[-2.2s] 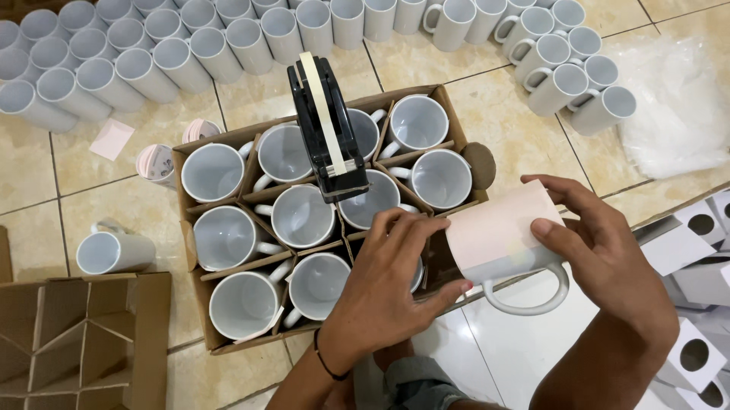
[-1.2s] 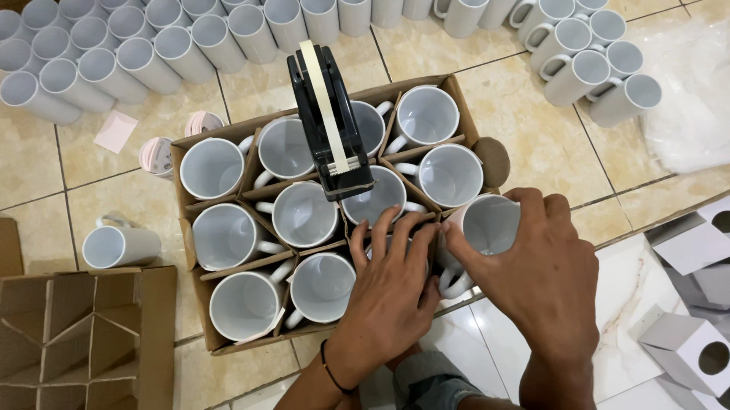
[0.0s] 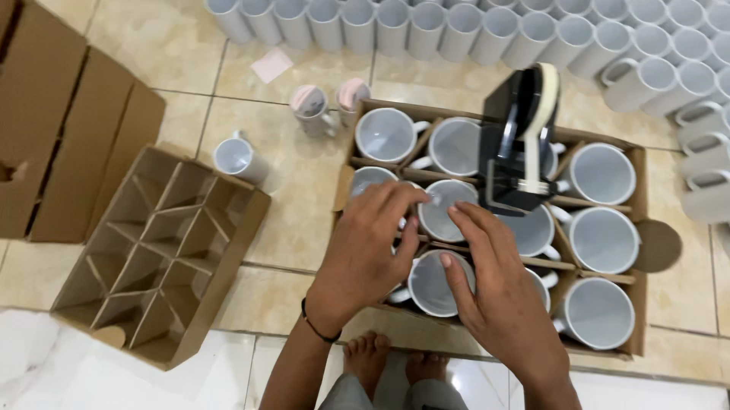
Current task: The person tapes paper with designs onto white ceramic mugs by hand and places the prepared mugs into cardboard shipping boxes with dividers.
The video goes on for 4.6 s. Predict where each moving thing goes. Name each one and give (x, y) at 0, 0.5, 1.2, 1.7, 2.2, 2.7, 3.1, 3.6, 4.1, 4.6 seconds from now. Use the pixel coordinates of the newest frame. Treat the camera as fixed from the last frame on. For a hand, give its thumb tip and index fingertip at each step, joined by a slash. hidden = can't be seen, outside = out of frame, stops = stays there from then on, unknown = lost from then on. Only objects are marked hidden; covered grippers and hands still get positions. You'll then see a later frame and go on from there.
white ceramic mug: (241, 161) (241, 161) (264, 137) (383, 65) (449, 152) (421, 209) (417, 213) (324, 180) (290, 183) (300, 187)
left hand: (413, 225)/(430, 208) (276, 172)/(247, 140) (258, 161)/(247, 123) outside/(340, 63) (448, 184)/(399, 100) (396, 233)/(378, 164) (385, 257)/(364, 185) (269, 172)/(300, 176) (231, 178)/(261, 182) (243, 178)/(267, 185)
right hand: (446, 266)/(451, 218) (312, 256)/(308, 199) (305, 174)/(295, 117) (401, 95)/(413, 4) (489, 153)/(459, 177) (449, 232)/(441, 186) (460, 166)/(407, 237) (388, 87)/(396, 97) (368, 101)/(358, 95) (354, 93)/(357, 96)

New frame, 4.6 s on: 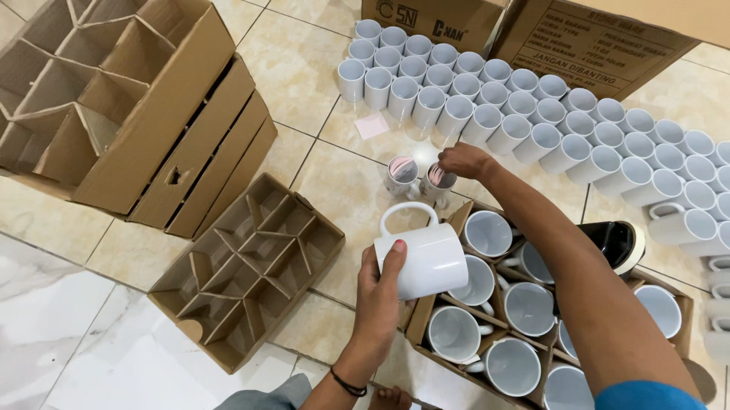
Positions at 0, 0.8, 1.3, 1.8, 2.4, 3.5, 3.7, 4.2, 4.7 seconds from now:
white ceramic mug: (421, 261) (492, 281) (539, 298) (622, 370) (619, 395) (605, 377) (597, 371) (610, 370) (609, 376)
pink design paper: (437, 174) (629, 241) (606, 312) (623, 401) outside (601, 390) (594, 380) (614, 365) (611, 371)
left hand: (399, 253)/(403, 256) (480, 274)/(461, 264) (564, 342)/(524, 273) (584, 396)/(573, 301) outside/(597, 344) (573, 369)/(578, 325) (573, 365)/(574, 336) outside/(592, 315) outside/(587, 327)
right hand: (445, 172)/(446, 175) (625, 292)/(637, 302) (558, 391)/(561, 349) outside outside outside/(673, 397) outside/(658, 377) outside/(640, 335) outside/(635, 340)

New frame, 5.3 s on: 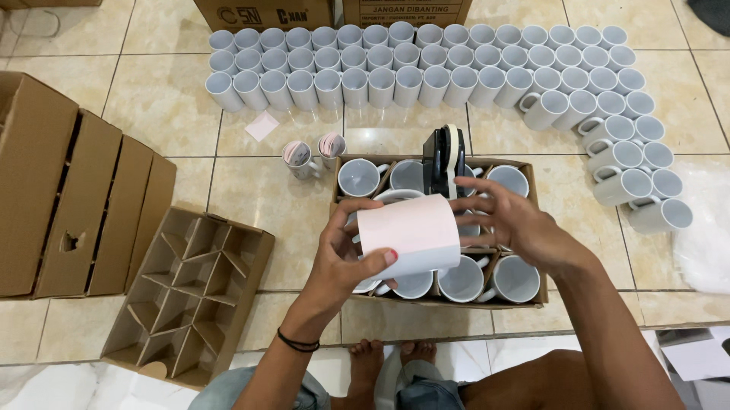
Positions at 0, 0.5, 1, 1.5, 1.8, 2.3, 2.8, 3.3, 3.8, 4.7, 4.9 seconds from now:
white ceramic mug: (409, 236) (396, 221) (390, 217) (392, 216) (393, 215) (391, 214) (402, 216) (403, 219) (406, 217) (436, 231) (438, 242)
pink design paper: (408, 225) (394, 210) (389, 207) (390, 205) (391, 204) (391, 205) (407, 211) (408, 215) (402, 208) (437, 230) (442, 249)
small piece of tape: hidden hidden hidden (455, 207) (456, 209) (464, 221) (430, 233) (429, 237) (426, 237) hidden hidden
left hand: (395, 264)/(382, 211) (388, 246)/(365, 200) (383, 243)/(357, 199) (385, 242)/(359, 198) (386, 241)/(359, 197) (390, 242)/(358, 199) (408, 255)/(370, 207) (418, 263)/(376, 217) (404, 246)/(368, 203) (435, 288)/(396, 223) (433, 311)/(405, 241)
right hand: (506, 206)/(456, 189) (456, 199)/(458, 198) (454, 205)/(460, 201) (456, 216)/(477, 214) (455, 218)/(477, 217) (472, 228)/(506, 225) (434, 239)/(471, 253) (431, 238)/(475, 243) (436, 247)/(477, 217) (450, 244)/(476, 181) (489, 219)/(450, 203)

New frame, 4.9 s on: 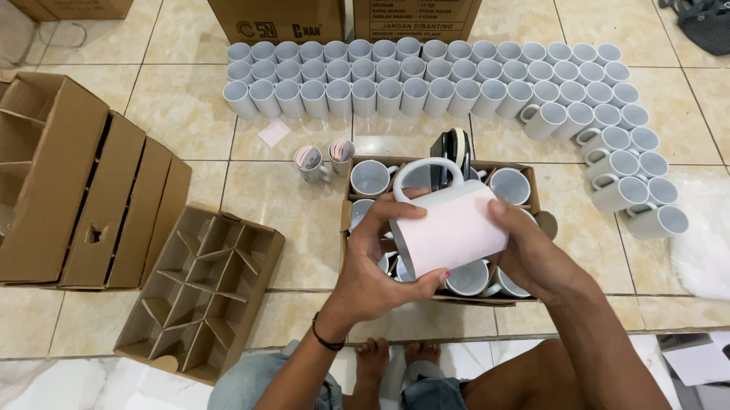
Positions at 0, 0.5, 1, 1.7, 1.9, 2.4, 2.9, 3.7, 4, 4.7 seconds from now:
white ceramic mug: (449, 227) (435, 230) (427, 229) (419, 220) (419, 220) (416, 219) (408, 248) (405, 288) (404, 294) (409, 289)
pink design paper: (453, 233) (437, 244) (429, 241) (422, 233) (423, 233) (420, 230) (405, 257) (406, 294) stops
small piece of tape: hidden hidden hidden (465, 179) (462, 193) (461, 202) (471, 224) (419, 266) stops
left hand: (446, 284)/(421, 222) (406, 233)/(390, 182) (404, 228)/(404, 202) (399, 223)/(394, 196) (400, 224)/(395, 195) (396, 221)/(391, 193) (392, 230)/(397, 209) (430, 263)/(420, 258) (431, 272)/(424, 265) (430, 270)/(427, 260)
right hand: (495, 208)/(459, 197) (466, 218)/(443, 206) (511, 161)/(470, 188) (466, 194)/(469, 192) (462, 205)/(476, 200) (459, 213)/(479, 211) (479, 229)/(494, 216) (428, 284)/(439, 281) (426, 291)/(440, 280) (436, 287)/(439, 284)

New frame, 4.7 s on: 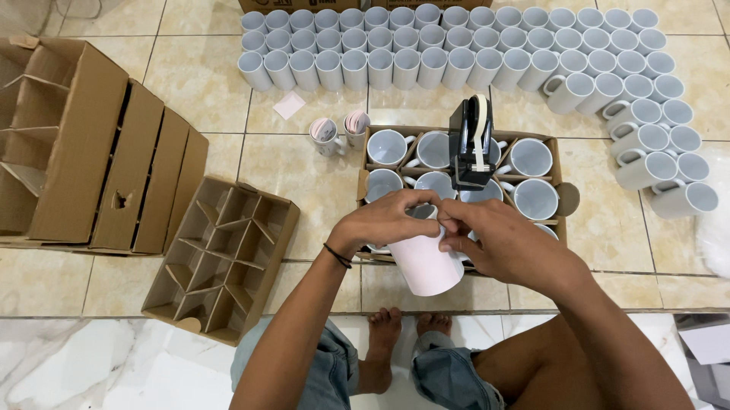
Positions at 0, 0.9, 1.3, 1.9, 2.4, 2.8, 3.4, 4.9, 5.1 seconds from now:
white ceramic mug: (425, 255) (425, 255) (429, 262) (423, 231) (439, 192) stops
pink design paper: (427, 263) (425, 261) (425, 268) (414, 232) (428, 186) (433, 190) (433, 190) (434, 189) (440, 190)
left hand: (448, 235)/(444, 227) (438, 230)/(447, 220) (435, 244)/(459, 225) (406, 183)/(404, 146) (448, 202)/(407, 135) (453, 205)/(408, 143) (449, 204)/(404, 142) (452, 207)/(403, 136) (456, 206)/(407, 137)
right hand: (454, 251)/(457, 248) (448, 247)/(454, 248) (445, 257)/(457, 204) (450, 226)/(434, 217) (461, 198)/(451, 171) (470, 196)/(466, 157) (463, 212)/(461, 165) (467, 206)/(461, 171) (472, 211)/(467, 166)

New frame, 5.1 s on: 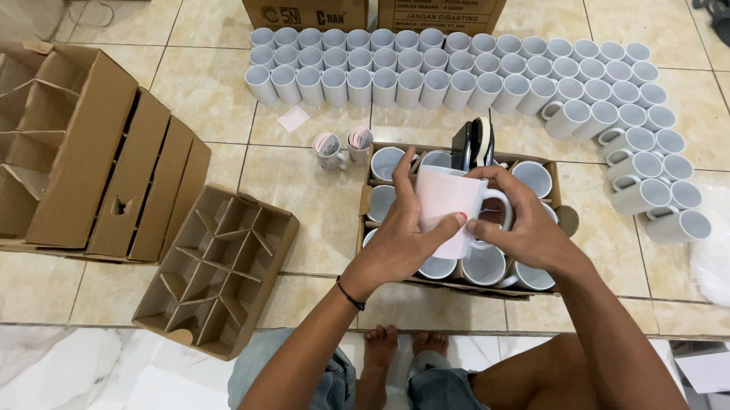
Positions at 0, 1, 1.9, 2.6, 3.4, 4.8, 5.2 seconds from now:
white ceramic mug: (448, 212) (472, 223) (477, 221) (479, 223) (507, 220) (437, 188) (346, 163)
pink design paper: (445, 208) (478, 223) (484, 221) (486, 223) (516, 220) (422, 191) (308, 146)
small piece of tape: hidden (453, 226) (461, 224) (463, 222) (493, 222) hidden hidden
left hand: (464, 225)/(415, 155) (444, 226)/(451, 183) (451, 239)/(456, 181) (453, 226)/(457, 181) (481, 239)/(483, 175) (444, 184)/(406, 170) (328, 148)/(351, 148)
right hand: (476, 231)/(471, 187) (538, 168)/(482, 189) (547, 162)/(487, 191) (554, 161)/(488, 190) (594, 159)/(510, 189) (464, 194)/(469, 172) (409, 143)/(411, 135)

